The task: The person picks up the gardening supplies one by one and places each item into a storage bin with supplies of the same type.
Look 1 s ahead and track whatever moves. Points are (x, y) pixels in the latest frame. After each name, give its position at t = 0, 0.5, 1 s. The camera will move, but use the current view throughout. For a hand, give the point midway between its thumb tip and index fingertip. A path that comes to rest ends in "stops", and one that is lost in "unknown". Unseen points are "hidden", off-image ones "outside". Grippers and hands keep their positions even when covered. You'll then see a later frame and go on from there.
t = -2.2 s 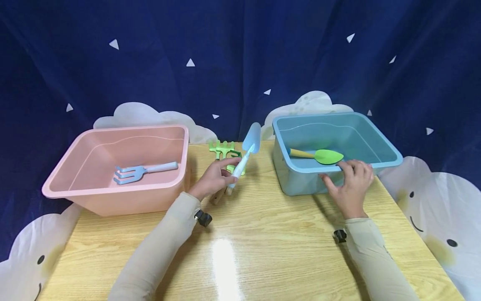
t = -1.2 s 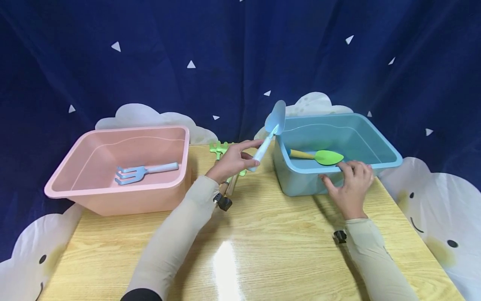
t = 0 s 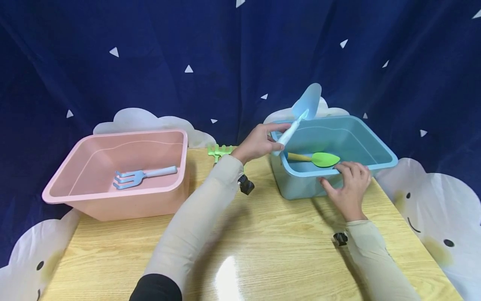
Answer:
light blue trowel: (299, 120) (308, 117) (316, 119)
left hand: (289, 137) (297, 133) (304, 134)

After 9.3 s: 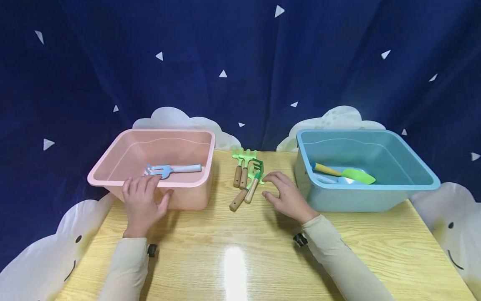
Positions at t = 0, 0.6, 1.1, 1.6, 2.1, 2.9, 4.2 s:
dark green rake with pale handle: (255, 181) (255, 181) (255, 181) (255, 179) (253, 180) (270, 179) (269, 183)
right hand: (264, 187) (262, 187) (257, 184) (251, 182) (252, 183) (272, 183) (276, 189)

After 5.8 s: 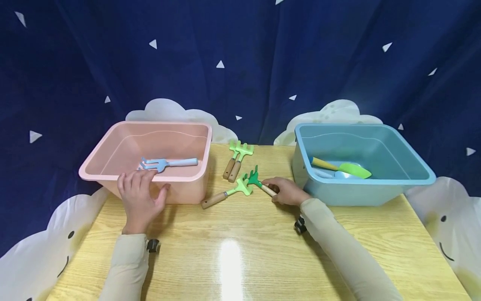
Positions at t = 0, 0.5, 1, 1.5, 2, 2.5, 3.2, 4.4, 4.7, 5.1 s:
dark green rake with pale handle: (262, 186) (261, 186) (261, 186) (262, 186) (262, 186) (261, 185) (258, 174) (246, 159) (242, 153) (238, 138)
right hand: (269, 191) (269, 192) (269, 191) (269, 191) (269, 190) (269, 189) (264, 179) (254, 166) (251, 159) (248, 144)

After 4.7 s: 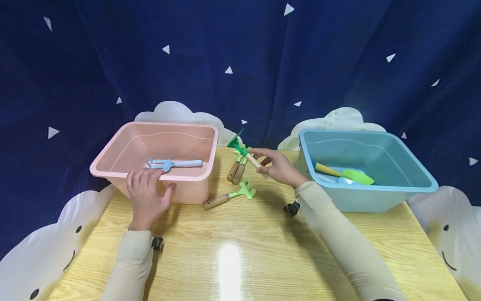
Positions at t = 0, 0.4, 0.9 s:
dark green rake with pale handle: (247, 156) (244, 140) (229, 129)
right hand: (255, 161) (253, 147) (238, 134)

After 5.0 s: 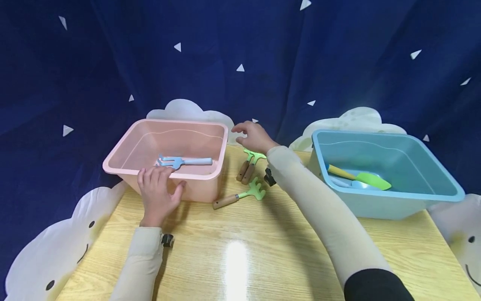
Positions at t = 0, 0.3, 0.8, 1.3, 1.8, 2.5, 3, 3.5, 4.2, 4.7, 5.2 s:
light green rake with wooden handle: (239, 196) (239, 196) (239, 196) (241, 198) (242, 199) (257, 203) (260, 204) (260, 204) (269, 203) stops
right hand: (236, 136) (238, 152) (230, 189) (229, 203) (231, 204) (249, 212) (255, 212) (254, 216) (273, 216) (272, 211) (273, 211)

